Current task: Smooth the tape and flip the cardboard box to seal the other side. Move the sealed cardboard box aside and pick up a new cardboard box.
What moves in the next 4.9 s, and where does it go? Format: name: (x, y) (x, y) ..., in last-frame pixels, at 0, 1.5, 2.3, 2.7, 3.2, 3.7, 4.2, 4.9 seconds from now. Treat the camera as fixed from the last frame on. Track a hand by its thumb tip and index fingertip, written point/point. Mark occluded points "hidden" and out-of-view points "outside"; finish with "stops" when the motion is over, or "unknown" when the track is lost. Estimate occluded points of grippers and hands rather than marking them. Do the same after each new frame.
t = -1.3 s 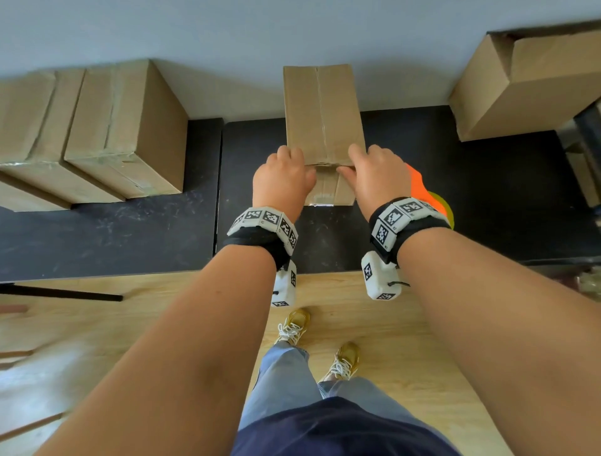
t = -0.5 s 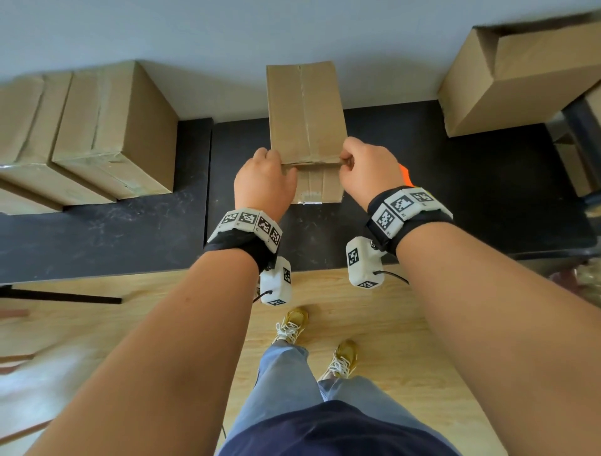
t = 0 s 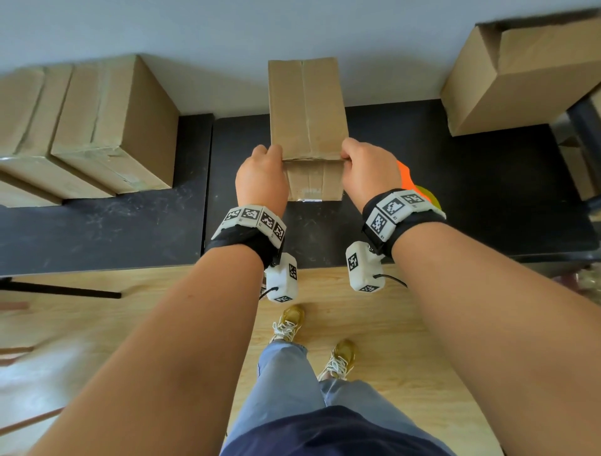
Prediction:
taped brown cardboard box: (307, 128) (193, 127) (180, 131) stops
orange and purple tape dispenser: (415, 190) (415, 190) (415, 190) (409, 198) (428, 189) (513, 166) (542, 147) (543, 151)
left hand: (267, 166)/(272, 168) (116, 172)/(121, 169) (276, 148)/(286, 132) (324, 171)/(334, 157) (376, 158)/(382, 141) (499, 73)/(495, 41) (521, 45)/(512, 39) (517, 77)/(504, 60)
right hand: (354, 161)/(346, 160) (203, 150)/(192, 139) (359, 171)/(372, 160) (368, 206)/(392, 214) (426, 177)/(433, 197) (527, 140)/(535, 162) (557, 119)/(562, 148) (565, 114)/(561, 145)

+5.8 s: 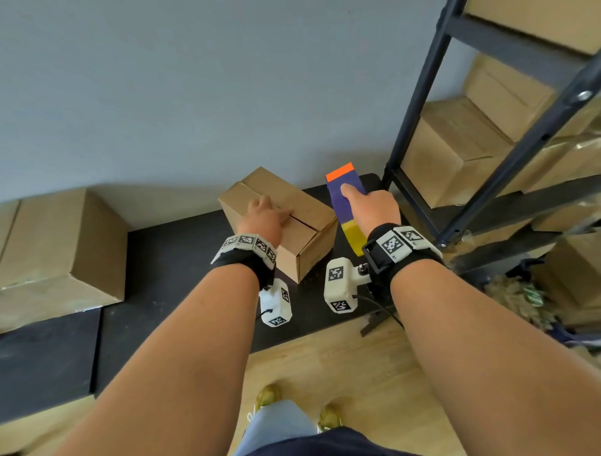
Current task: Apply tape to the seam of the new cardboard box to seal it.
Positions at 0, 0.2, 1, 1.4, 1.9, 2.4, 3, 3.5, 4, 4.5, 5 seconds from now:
brown cardboard box: (280, 222) (276, 219) (252, 211) (244, 221) (244, 221) (244, 221) (244, 221) (244, 221) (251, 215) (238, 215) (249, 219)
orange and purple tape dispenser: (349, 207) (334, 183) (284, 185) (269, 190) (268, 195) (268, 195) (274, 193) (272, 196) (269, 194) (268, 197) (273, 197)
left hand: (275, 222)/(292, 204) (279, 215)/(289, 202) (251, 202)/(256, 186) (229, 188)/(241, 182) (239, 170)/(245, 185) (240, 186)/(243, 188) (232, 177)/(230, 182) (240, 183)/(238, 187) (239, 197)/(242, 198) (242, 199)/(255, 197) (237, 208)/(251, 185)
right hand: (344, 184)/(353, 206) (331, 163)/(337, 188) (287, 153)/(299, 181) (274, 165)/(281, 184) (269, 173)/(283, 196) (270, 171)/(282, 192) (268, 167)/(286, 179) (265, 175)/(283, 184) (263, 175)/(279, 183) (256, 173)/(277, 185) (267, 180)/(280, 189)

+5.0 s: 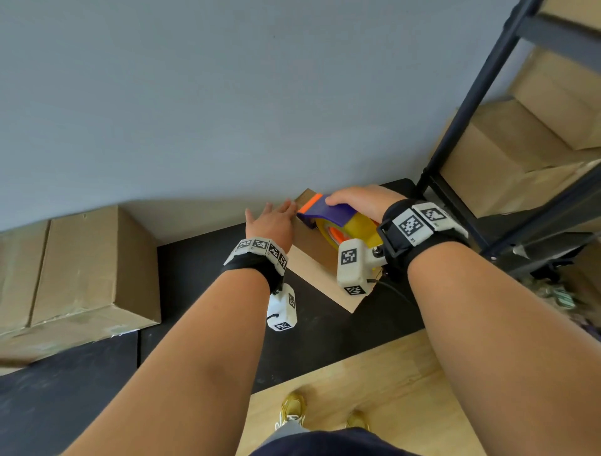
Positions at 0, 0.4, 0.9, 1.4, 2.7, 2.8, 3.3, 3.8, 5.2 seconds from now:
brown cardboard box: (322, 252) (341, 261) (345, 259) (354, 258) (384, 256) (386, 257) (388, 260) (401, 265) (410, 269)
orange and purple tape dispenser: (337, 222) (378, 249) (375, 249) (390, 248) (428, 269) (430, 271) (443, 282) (442, 280) (450, 296)
left hand: (281, 226)/(293, 199) (280, 228)/(296, 199) (312, 219)/(311, 200) (309, 216)/(304, 198) (357, 217)/(358, 207) (356, 217)/(357, 207) (358, 219)/(355, 207) (377, 229)/(379, 212) (382, 227)/(378, 215)
right hand: (326, 201)/(338, 210) (362, 221)/(372, 231) (361, 212)/(372, 222) (385, 216)/(393, 223) (427, 243)/(429, 252) (429, 246)/(433, 256) (440, 258)/(446, 268) (440, 259)/(444, 269) (444, 281)/(454, 294)

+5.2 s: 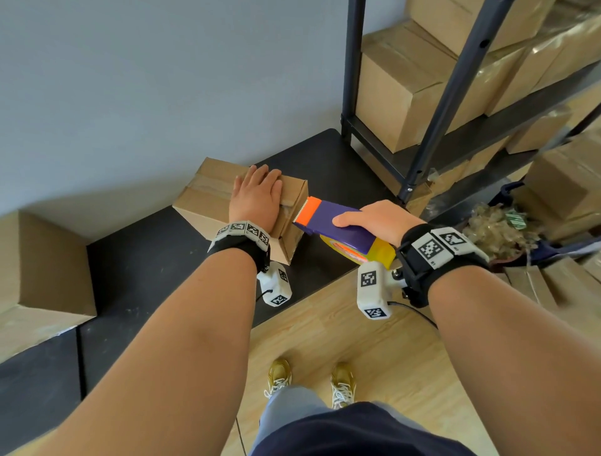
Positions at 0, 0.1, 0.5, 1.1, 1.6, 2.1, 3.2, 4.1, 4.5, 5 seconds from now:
orange and purple tape dispenser: (344, 232) (342, 231) (339, 228) (341, 225) (344, 224) (351, 205) (338, 230) (344, 231) (355, 237) (334, 233)
left hand: (277, 179)/(278, 168) (273, 182)/(276, 165) (273, 214)/(287, 169) (277, 236)/(293, 173) (277, 236)/(294, 174) (273, 232)/(294, 173) (292, 200)/(282, 176) stops
right hand: (332, 218)/(352, 230) (330, 216)/(349, 228) (324, 214)/(346, 220) (327, 211)/(348, 216) (330, 210)/(351, 212) (337, 185)/(360, 193) (327, 216)/(351, 232) (339, 221)/(356, 234) (347, 226)/(366, 237) (321, 221)/(345, 227)

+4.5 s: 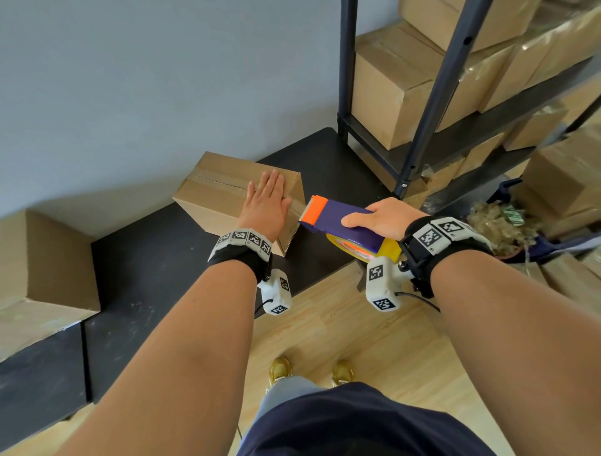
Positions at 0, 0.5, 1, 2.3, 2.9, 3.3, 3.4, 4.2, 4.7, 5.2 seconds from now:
brown cardboard box: (241, 200) (240, 200) (240, 197) (238, 207) (228, 219) (251, 228) stops
orange and purple tape dispenser: (348, 230) (329, 228) (323, 230) (326, 204) (308, 186) (306, 181) (305, 185) (313, 198) (331, 196) (300, 188)
left hand: (287, 195)/(279, 173) (288, 196)/(278, 172) (285, 202)/(279, 171) (235, 225)/(254, 187) (266, 212)/(243, 196) (246, 151)/(260, 173) (250, 150)/(260, 170) (259, 175)/(259, 180) (244, 142)/(247, 153) (240, 139)/(245, 141)
right hand: (340, 219)/(359, 231) (315, 216)/(339, 222) (313, 204)/(328, 216) (318, 182)/(343, 189) (295, 159)/(321, 185) (294, 147)/(315, 167) (294, 150)/(311, 173) (297, 169)/(320, 187) (317, 166)/(343, 180) (286, 163)/(313, 175)

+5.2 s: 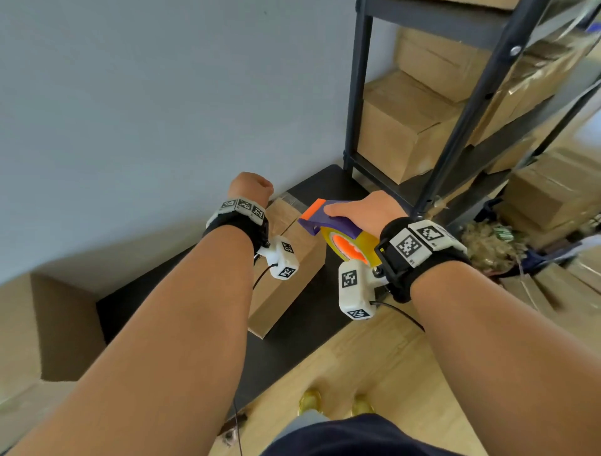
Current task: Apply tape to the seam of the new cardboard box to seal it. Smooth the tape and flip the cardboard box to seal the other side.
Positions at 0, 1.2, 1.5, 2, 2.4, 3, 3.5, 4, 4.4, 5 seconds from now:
brown cardboard box: (278, 268) (271, 265) (268, 261) (267, 261) (269, 264) (263, 261) (263, 261) (268, 262) (263, 260) (263, 260)
orange and purple tape dispenser: (341, 232) (334, 230) (335, 231) (346, 237) (375, 259) (363, 265) (359, 258) (372, 271) (360, 241) (362, 245)
left hand: (267, 185)/(270, 186) (275, 199)/(284, 201) (307, 243)/(297, 213) (304, 260)/(293, 205) (303, 261)/(294, 206) (316, 225)/(296, 216) (313, 224)/(288, 206) (328, 231)/(290, 209) (323, 239)/(290, 209) (323, 240)/(297, 217)
right hand: (326, 209)/(352, 218) (321, 207)/(349, 211) (323, 207)/(349, 211) (335, 218)/(358, 222) (365, 240)/(383, 247) (356, 247)/(378, 251) (355, 238)/(369, 245) (372, 247)/(389, 256) (353, 248)/(363, 242) (340, 269)/(354, 243)

